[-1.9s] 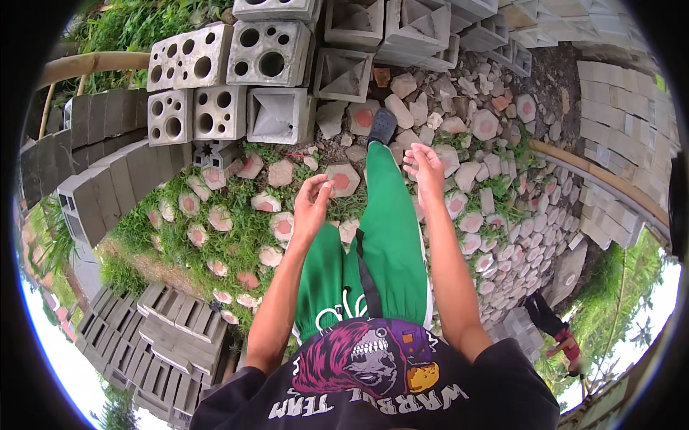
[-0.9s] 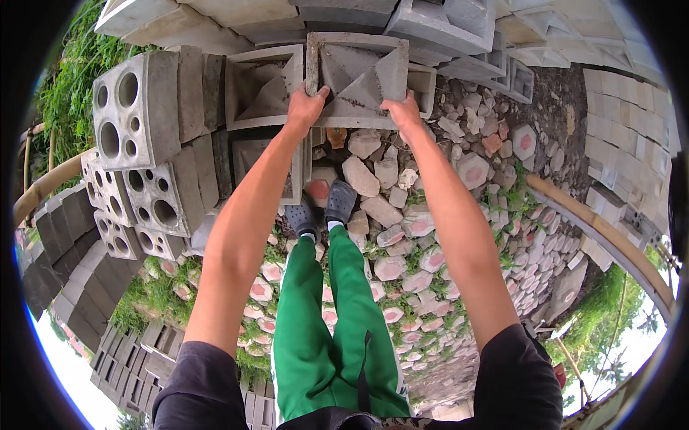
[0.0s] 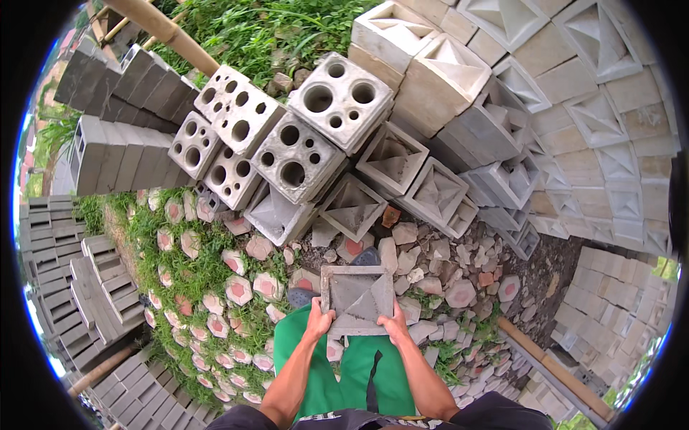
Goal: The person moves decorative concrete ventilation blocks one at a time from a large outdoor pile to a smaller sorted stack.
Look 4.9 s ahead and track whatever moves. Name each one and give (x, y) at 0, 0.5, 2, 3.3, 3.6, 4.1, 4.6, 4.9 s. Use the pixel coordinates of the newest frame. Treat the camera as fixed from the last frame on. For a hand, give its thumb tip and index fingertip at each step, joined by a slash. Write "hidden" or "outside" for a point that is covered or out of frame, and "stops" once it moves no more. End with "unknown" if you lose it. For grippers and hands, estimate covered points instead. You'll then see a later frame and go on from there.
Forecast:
square gray concrete ventilation block with diagonal pattern: (357, 300) (277, 337) (150, 376) (143, 401) (153, 414) outside outside outside
left hand: (333, 315)/(325, 304) (272, 358)/(257, 346) (168, 388)/(175, 390) (150, 404)/(159, 408) (160, 415)/(169, 418) outside outside outside
right hand: (378, 322)/(387, 296) (315, 348)/(310, 309) (144, 362)/(141, 357) (132, 390)/(136, 389) (143, 404)/(147, 404) (161, 423)/(165, 423) outside outside

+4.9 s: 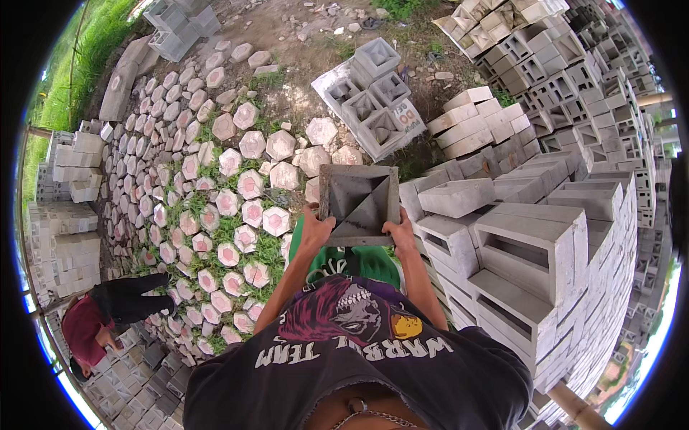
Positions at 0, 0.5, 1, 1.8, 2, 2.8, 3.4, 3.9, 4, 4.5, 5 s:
square gray concrete ventilation block with diagonal pattern: (358, 204) (329, 118) (311, 68) (332, 42) (340, 47) (391, 91) (396, 90) (397, 90) (397, 91) (395, 91) (392, 87)
left hand: (332, 220)/(319, 206) (305, 131)/(297, 122) (288, 81)/(284, 77) (311, 47)/(312, 46) (319, 51)/(321, 52) (374, 92)/(373, 92) (383, 86)/(383, 85) (385, 89)/(381, 81) (383, 93)/(372, 89) (384, 93)/(377, 95) (380, 89)/(371, 91)
right hand: (385, 228)/(391, 206) (353, 149)/(364, 138) (325, 94)/(340, 92) (331, 67)/(347, 73) (335, 72)/(351, 79) (393, 111)/(399, 111) (399, 104)/(404, 106) (399, 105)/(407, 108) (400, 104)/(406, 108) (398, 103)/(406, 106) (395, 99)/(402, 102)

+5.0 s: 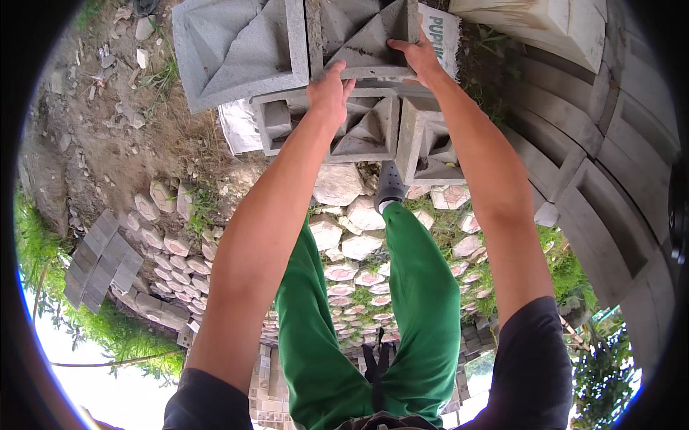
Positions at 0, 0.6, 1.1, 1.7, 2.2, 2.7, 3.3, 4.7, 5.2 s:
left hand: (346, 63)/(328, 74) (341, 67)/(332, 81) (305, 247)/(316, 272) unknown
right hand: (392, 44)/(402, 28) (394, 53)/(413, 44) (378, 223)/(383, 207) outside outside/(507, 418) (511, 402)/(514, 390) (520, 384)/(518, 373) (506, 376)/(500, 371) (502, 375)/(496, 372)

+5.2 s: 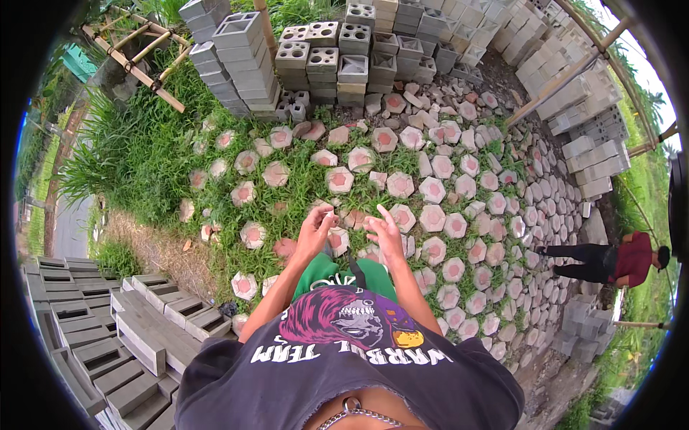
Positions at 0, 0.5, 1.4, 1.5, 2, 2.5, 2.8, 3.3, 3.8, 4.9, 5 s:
square gray concrete ventilation block with diagonal pattern: (384, 63) (384, 63) (384, 63) (384, 63) (384, 63) (384, 63) (384, 63) (362, 66) (366, 67) (374, 74) (375, 72)
left hand: (329, 216)/(331, 209) (317, 156)/(318, 155) (328, 70)/(328, 74) (329, 63)/(330, 67) (337, 43)/(338, 47) (351, 53)/(349, 59) (359, 61)/(354, 66) (355, 71)/(348, 76) (359, 71)/(349, 77) (366, 78)/(361, 87) (366, 77)/(360, 87)
right hand: (371, 220)/(378, 207) (350, 155)/(358, 151) (364, 68)/(370, 72) (362, 63)/(367, 68) (360, 45)/(367, 51) (380, 48)/(384, 53) (384, 62)/(387, 67) (370, 73)/(375, 74) (375, 79)/(378, 78) (386, 74)/(389, 78) (386, 71)/(389, 75)

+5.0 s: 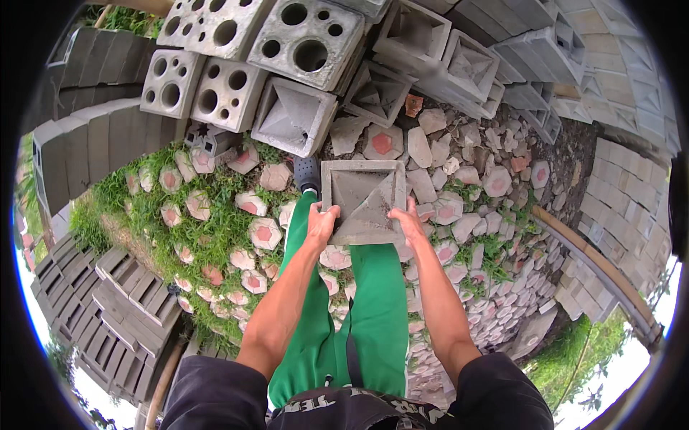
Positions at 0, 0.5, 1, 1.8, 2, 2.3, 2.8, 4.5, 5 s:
square gray concrete ventilation block with diagonal pattern: (364, 201) (211, 332) (165, 362) (141, 359) (138, 358) (143, 362) (157, 378) (231, 420) (259, 427)
left hand: (337, 211)/(323, 205) (217, 340)/(213, 312) (183, 369)/(187, 355) (160, 361)/(171, 354) (156, 359)/(166, 356) (157, 364)/(167, 359) (168, 379)/(176, 374) (235, 417)/(241, 412) (263, 424)/(268, 418)
right hand: (388, 213)/(399, 194) (253, 322)/(247, 266) (165, 347)/(151, 318) (129, 340)/(127, 328) (127, 339)/(125, 326) (133, 343)/(133, 336) (146, 364)/(146, 359) (222, 413)/(225, 409) (252, 422)/(254, 418)

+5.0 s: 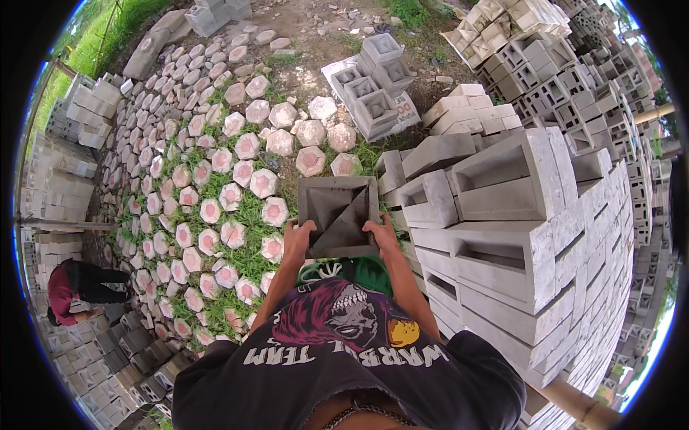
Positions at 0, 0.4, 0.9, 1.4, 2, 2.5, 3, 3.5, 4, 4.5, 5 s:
square gray concrete ventilation block with diagonal pattern: (339, 216) (332, 149) (312, 69) (309, 32) (321, 26) (326, 61) (339, 77) (344, 81) stops
left hand: (313, 226)/(304, 219) (309, 154)/(299, 157) (289, 68)/(282, 75) (290, 28)/(287, 35) (306, 22)/(305, 28) (317, 53)/(311, 55) (332, 69)/(329, 71) (337, 74)/(336, 76) (337, 75)/(335, 76) (347, 66)/(345, 77) (352, 67)/(352, 78)
right hand: (366, 226)/(373, 213) (360, 155)/(366, 149) (331, 74)/(341, 76) (323, 35)/(335, 42) (330, 26)/(340, 35) (330, 66)/(337, 74) (341, 85)/(345, 91) (348, 89)/(351, 94) (345, 88)/(348, 95) (337, 86)/(332, 93) (339, 89)/(338, 91)

